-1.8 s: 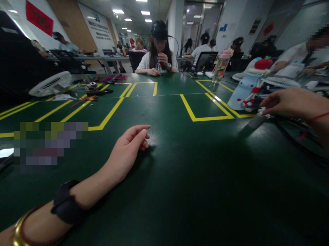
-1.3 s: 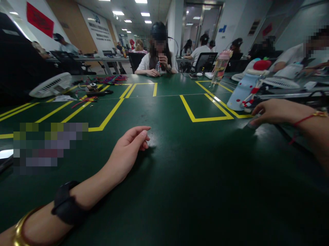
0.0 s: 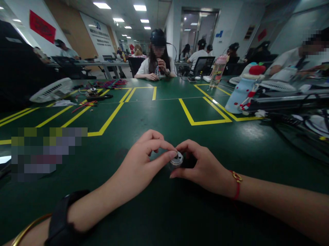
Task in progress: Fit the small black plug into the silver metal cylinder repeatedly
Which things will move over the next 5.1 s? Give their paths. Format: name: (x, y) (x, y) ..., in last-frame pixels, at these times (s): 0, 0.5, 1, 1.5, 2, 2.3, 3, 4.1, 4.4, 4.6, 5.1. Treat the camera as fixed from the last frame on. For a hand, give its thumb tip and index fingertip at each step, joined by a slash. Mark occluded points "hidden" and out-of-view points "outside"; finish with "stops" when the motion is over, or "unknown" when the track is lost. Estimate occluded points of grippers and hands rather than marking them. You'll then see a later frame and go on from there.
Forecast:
silver metal cylinder: (176, 161) (180, 159) (231, 122) (260, 126) (260, 126) (260, 126) (260, 126) (260, 126) (259, 127) (250, 124) (175, 161)
small black plug: (176, 154) (172, 166) stops
left hand: (173, 151)/(176, 151) (172, 165)/(172, 165) (147, 137)/(150, 137) stops
right hand: (174, 178)/(175, 155) (181, 175)/(180, 154) (226, 126)/(230, 118) (214, 129)/(214, 118) (225, 116)/(222, 115) unknown

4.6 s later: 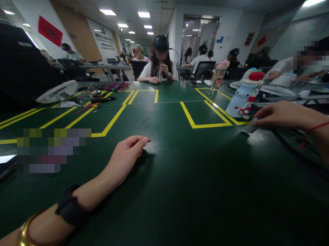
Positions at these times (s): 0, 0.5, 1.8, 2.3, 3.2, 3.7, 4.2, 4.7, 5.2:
silver metal cylinder: (250, 128) (177, 162) (195, 143) (257, 129) (257, 129) (257, 129) (260, 128) (224, 125) (176, 157)
small black plug: (173, 167) (173, 167) (173, 167) (173, 167) hidden hidden hidden hidden (177, 153)
left hand: (149, 140)/(151, 141) (149, 139)/(151, 140) (166, 155)/(169, 152) (149, 139)/(149, 141) (148, 141)/(150, 143) (149, 141)/(151, 143) (149, 141)/(150, 144) (149, 141)/(150, 144) (155, 145)/(157, 145)
right hand: (252, 124)/(254, 119) (180, 172)/(169, 159) (196, 150)/(195, 139) (227, 124)/(232, 114) (267, 121)/(265, 119) (263, 120)/(265, 116) (262, 122)/(263, 114) (228, 125)/(225, 118) (181, 167)/(175, 145)

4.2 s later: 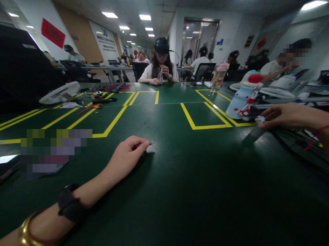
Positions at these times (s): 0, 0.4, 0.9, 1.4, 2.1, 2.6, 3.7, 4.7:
silver metal cylinder: (258, 130) (222, 127) (177, 158) (178, 161) (197, 142) (253, 132) (257, 129) (257, 129)
small black plug: hidden hidden (177, 154) (178, 153) (174, 166) (174, 166) hidden hidden
left hand: (150, 142)/(151, 145) (150, 142)/(151, 145) (156, 146)/(158, 146) (175, 152)/(177, 153) (167, 157)/(169, 154) (148, 139)/(148, 141) stops
right hand: (261, 123)/(262, 116) (227, 127)/(224, 120) (181, 168)/(176, 146) (180, 171)/(174, 151) (196, 148)/(197, 137) (238, 123)/(245, 118) unknown

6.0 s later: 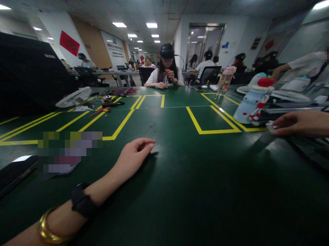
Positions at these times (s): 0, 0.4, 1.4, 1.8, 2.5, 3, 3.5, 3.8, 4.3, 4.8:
silver metal cylinder: (268, 135) (239, 131) (181, 165) (186, 166) (211, 140) (262, 132) (270, 133) stops
left hand: (154, 144)/(155, 143) (154, 144)/(155, 143) (185, 161)/(187, 161) (176, 164)/(179, 164) (163, 153)/(166, 148) (149, 140)/(150, 139) stops
right hand: (272, 131)/(273, 128) (242, 129)/(240, 122) (183, 178)/(182, 159) (187, 176)/(184, 159) (211, 145)/(213, 134) (253, 131)/(263, 125) (192, 162)/(188, 164) (271, 118)/(267, 114) (281, 125)/(277, 120) (275, 125)/(277, 119)

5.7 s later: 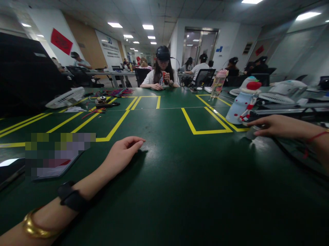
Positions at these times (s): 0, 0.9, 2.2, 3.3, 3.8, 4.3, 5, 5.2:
silver metal cylinder: hidden (178, 165) (254, 135) (256, 132) stops
left hand: (144, 142)/(145, 142) (179, 160)/(182, 158) (141, 139)/(142, 140) stops

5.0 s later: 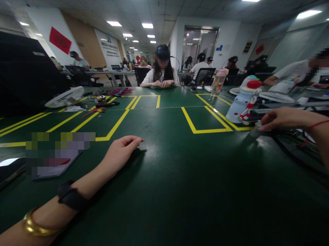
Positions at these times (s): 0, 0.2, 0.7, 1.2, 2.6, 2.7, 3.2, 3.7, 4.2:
silver metal cylinder: (257, 131) (256, 131) (181, 162) (178, 166) (261, 132) stops
left hand: (141, 139)/(143, 141) (142, 139)/(143, 141) (142, 140)/(143, 142) (178, 163)/(183, 161) (146, 142)/(147, 142) stops
right hand: (260, 128)/(262, 124) (258, 130)/(262, 124) (186, 170)/(180, 157) (180, 181)/(175, 161) (213, 137)/(211, 128) (190, 163)/(181, 156) (242, 119)/(238, 117) (269, 121)/(268, 119) (265, 121)/(267, 118)

